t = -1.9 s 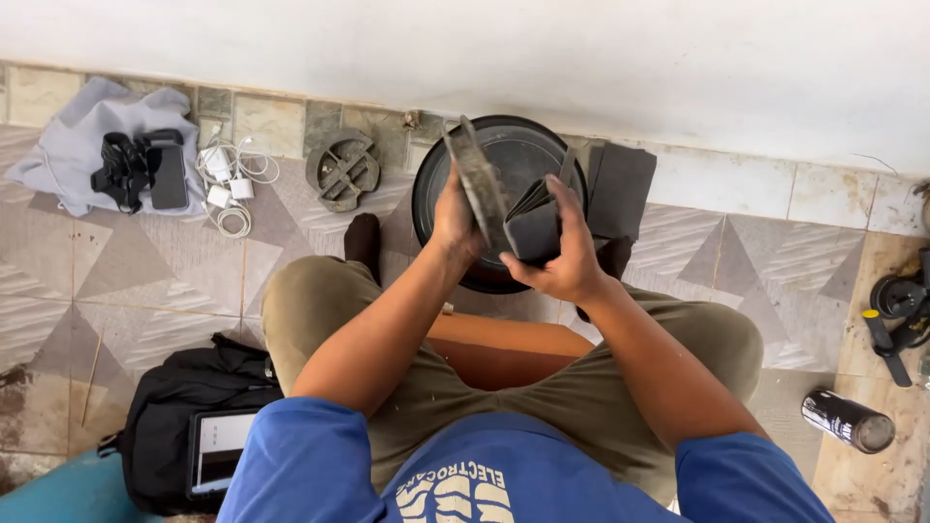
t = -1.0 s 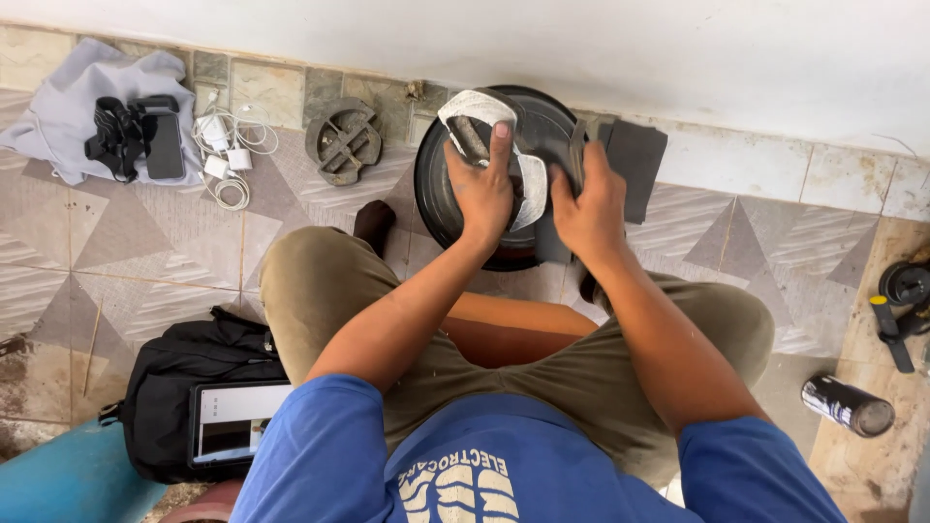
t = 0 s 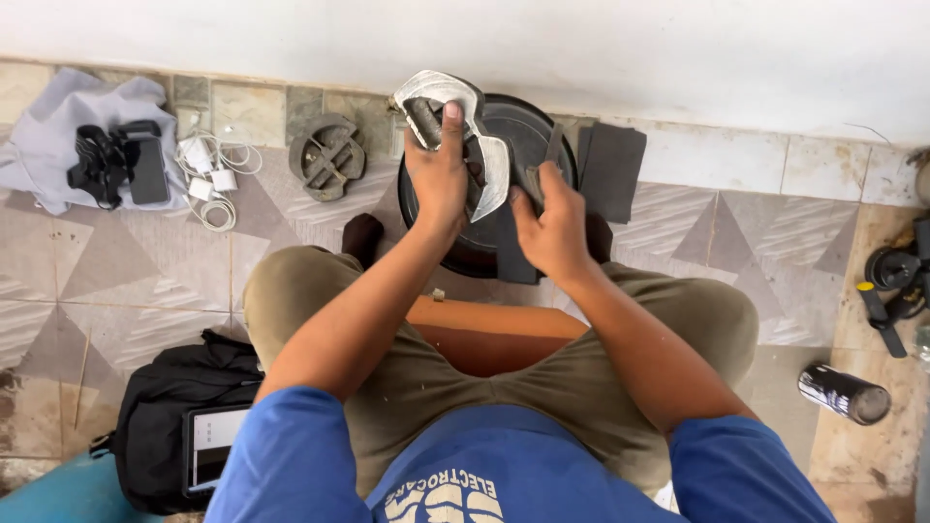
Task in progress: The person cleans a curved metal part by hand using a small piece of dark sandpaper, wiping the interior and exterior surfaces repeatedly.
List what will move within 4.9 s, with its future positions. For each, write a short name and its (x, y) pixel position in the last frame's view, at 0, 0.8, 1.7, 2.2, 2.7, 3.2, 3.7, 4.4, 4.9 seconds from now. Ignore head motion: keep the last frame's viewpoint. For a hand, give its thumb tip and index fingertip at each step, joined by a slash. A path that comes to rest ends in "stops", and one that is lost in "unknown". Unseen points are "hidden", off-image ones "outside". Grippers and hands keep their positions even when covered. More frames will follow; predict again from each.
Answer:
curved metal part: (459, 141) (446, 130) (458, 139) (455, 157) (461, 148) (493, 170) (461, 147) (494, 165) (479, 159)
folded dark sandpaper: (519, 232) (554, 224) (527, 220) (513, 232) (530, 220) (549, 227) (517, 250) (543, 226) (529, 223)
left hand: (454, 107)/(445, 130) (421, 102)/(417, 90) (433, 112)/(417, 108) (423, 133)/(429, 145) (429, 119)/(423, 126) (482, 136)/(473, 139) (438, 119)/(433, 125) (477, 134)/(457, 134) (469, 135)/(464, 141)
right hand: (520, 188)/(527, 186) (540, 199)/(563, 186) (525, 166)/(544, 171) (516, 185)/(534, 193) (524, 178)/(538, 178) (533, 175)/(545, 165) (510, 201)/(536, 202) (529, 172)/(546, 166) (529, 161)/(544, 151)

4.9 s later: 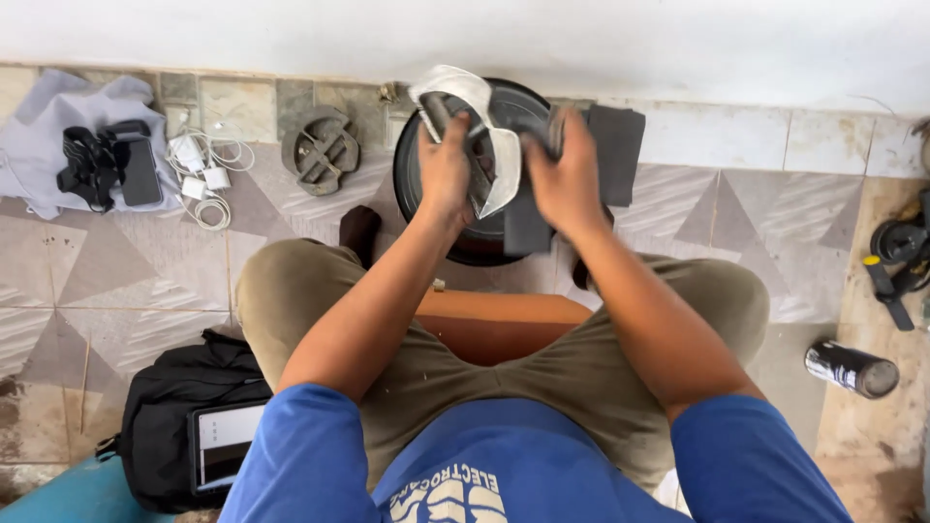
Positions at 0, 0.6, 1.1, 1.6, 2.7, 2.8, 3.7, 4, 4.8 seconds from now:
curved metal part: (472, 137) (503, 156) (495, 144) (430, 96) (447, 127) (449, 129) (422, 126) stops
folded dark sandpaper: (527, 200) (549, 193) (535, 204) (611, 155) (497, 212) (494, 213) (456, 208) (473, 209) (464, 203)
left hand: (460, 111)/(456, 119) (495, 123)/(489, 133) (487, 117)/(484, 116) (402, 65)/(446, 83) (429, 96)/(469, 66) (417, 101)/(467, 73) (427, 111)/(432, 94) (433, 107)/(431, 88) (411, 106)/(428, 96)
right hand: (525, 135)/(539, 123) (555, 142)/(561, 151) (544, 155)/(553, 154) (627, 109)/(626, 102) (501, 201)/(490, 193) (508, 202)/(488, 193) (482, 205)/(458, 187) (506, 202)/(471, 191) (505, 198)/(466, 189)

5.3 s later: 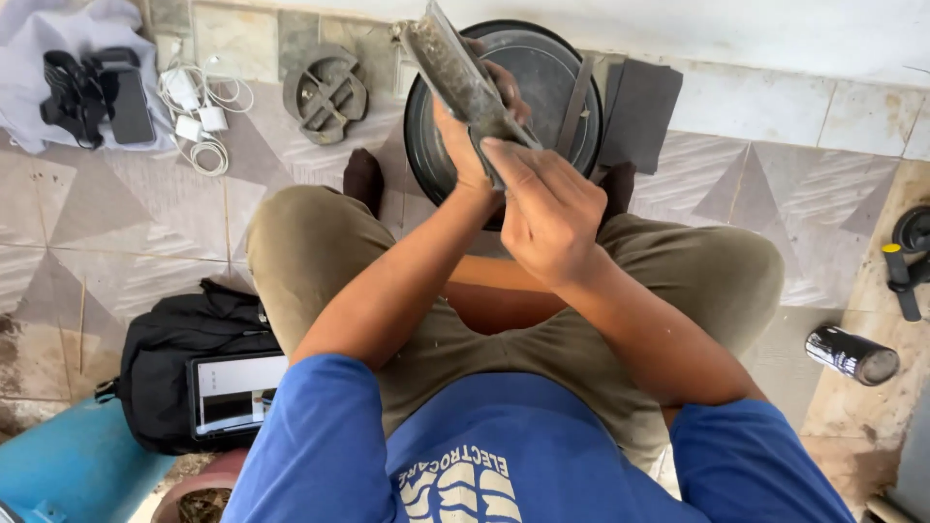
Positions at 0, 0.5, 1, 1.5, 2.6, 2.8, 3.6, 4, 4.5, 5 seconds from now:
curved metal part: (461, 81) (441, 75) (436, 81) (458, 77) (467, 72) (450, 69) (454, 74) (451, 71) (442, 55) (456, 63)
folded dark sandpaper: (487, 160) (491, 176) (490, 180) (505, 140) (506, 127) (509, 152) (487, 167) (491, 157) (499, 157) (541, 167)
left hand: (436, 61)/(461, 48) (443, 57)/(460, 35) (442, 56)/(460, 33) (436, 77)/(473, 60) (441, 84)/(435, 73) (432, 53)/(465, 44) (456, 50)/(477, 32) (451, 49)/(468, 40) (416, 35)/(446, 29) (442, 32)/(471, 41)
right hand: (526, 161)/(494, 147) (530, 173)/(498, 159) (518, 183)/(489, 163) (539, 147)/(505, 121) (513, 137)/(505, 106) (542, 168)/(514, 151) (518, 165)/(492, 157) (517, 158)/(496, 147) (525, 154)/(500, 145) (539, 164)/(552, 136)

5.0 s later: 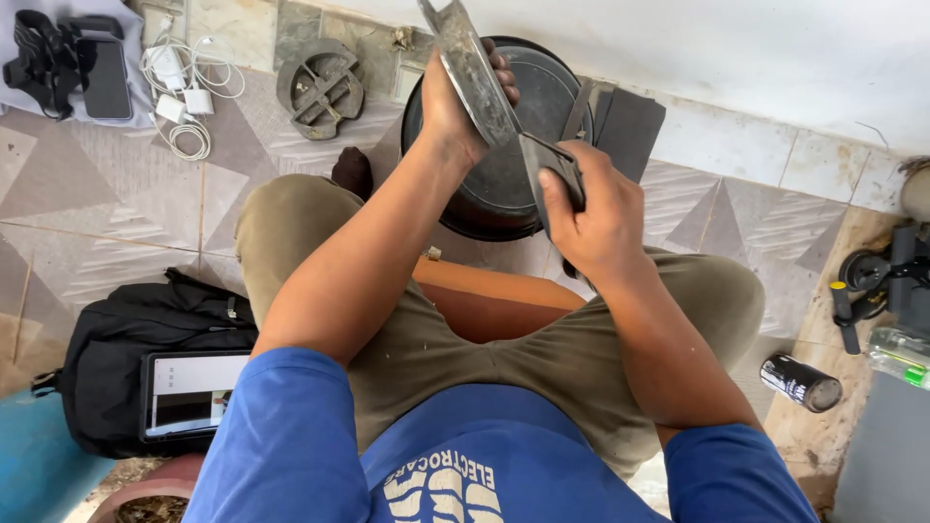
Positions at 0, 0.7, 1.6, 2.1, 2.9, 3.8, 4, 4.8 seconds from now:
curved metal part: (469, 70) (501, 88) (523, 86) (505, 67) (501, 98) (526, 102) (525, 117) (587, 146)
folded dark sandpaper: (549, 177) (536, 152) (536, 153) (628, 173) (559, 194) (601, 162) (619, 144) (633, 250)
left hand: (458, 37)/(487, 50) (470, 79)/(483, 79) (483, 89)/(500, 89) (470, 45)/(497, 55) (486, 69)/(515, 78) (492, 78)/(508, 81) (491, 85)/(492, 93) (521, 155)/(522, 129)
right hand: (547, 175)/(562, 148) (544, 133)/(540, 118) (555, 130)/(545, 112) (657, 131)/(657, 104) (601, 141)/(568, 127) (609, 125)/(605, 105) (640, 105)/(643, 97) (552, 238)/(551, 208)

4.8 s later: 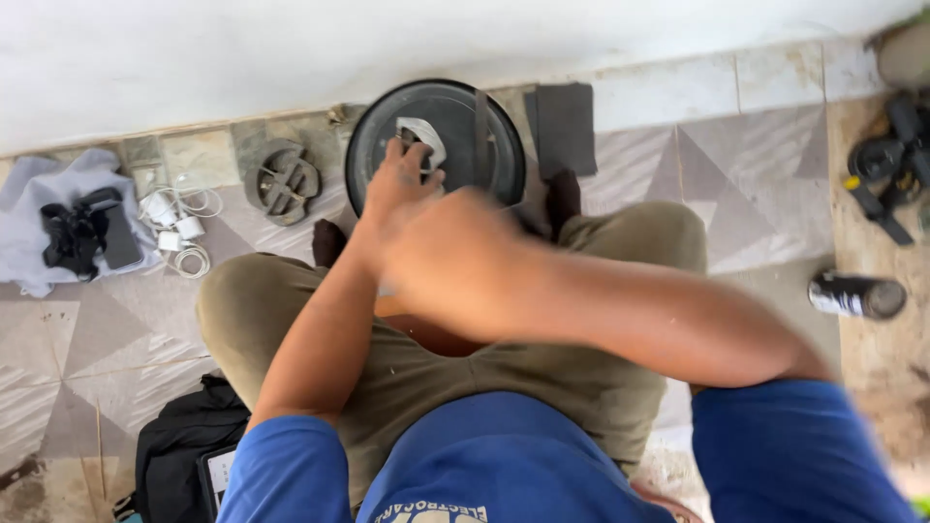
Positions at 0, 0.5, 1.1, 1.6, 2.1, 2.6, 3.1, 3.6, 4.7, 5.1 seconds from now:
curved metal part: (421, 148) (526, 183) (517, 191) (377, 190) stops
folded dark sandpaper: (520, 221) (464, 168) (388, 97) (451, 157) (442, 148) (454, 142) (455, 166) (464, 178) (476, 159) (476, 155)
left hand: (436, 175)/(430, 153) (457, 165)/(449, 140) (410, 138)/(423, 139) (414, 124)/(416, 120) (430, 137)/(426, 117) (432, 140)/(424, 114) (415, 132)/(433, 156) (478, 188)/(480, 164) (468, 179)/(478, 168) (473, 163)/(487, 172)
right hand: (443, 236)/(431, 211) (428, 68)/(432, 51) (340, 47)/(350, 56) (430, 160)/(427, 90) (456, 175)/(457, 108) (481, 144)/(481, 126) (481, 148)/(492, 149) (491, 157)/(480, 146) (491, 127)/(482, 122) (494, 114)/(475, 122)

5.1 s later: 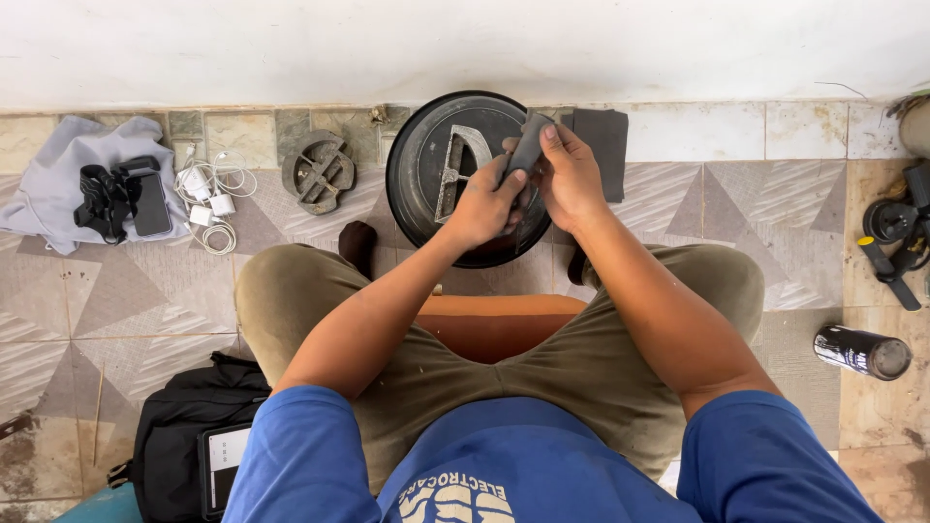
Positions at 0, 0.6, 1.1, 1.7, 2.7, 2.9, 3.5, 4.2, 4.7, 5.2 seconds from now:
curved metal part: (461, 171) (461, 171) (475, 166) (466, 164) (475, 136) (471, 133) (484, 138) (450, 114) (471, 132) (475, 130)
folded dark sandpaper: (522, 163) (527, 163) (529, 156) (548, 178) (519, 197) (518, 192) (519, 188) (494, 189) (515, 149) (520, 147)
left hand: (518, 170)/(529, 180) (531, 168)/(539, 179) (494, 208)/(481, 184) (480, 159)/(430, 135) (446, 113)/(469, 127) (437, 109)/(460, 114) (452, 112)/(439, 112) (422, 112)/(440, 109) (444, 110)/(428, 123) (449, 119)/(431, 133)
right hand: (547, 125)/(525, 131) (541, 119)/(519, 122) (528, 127)/(525, 133) (541, 124)/(541, 139) (502, 125)/(517, 143) (503, 136)/(519, 155) (514, 112)/(529, 136) (502, 132)/(517, 159) (513, 71)/(529, 106) (514, 67)/(534, 103)

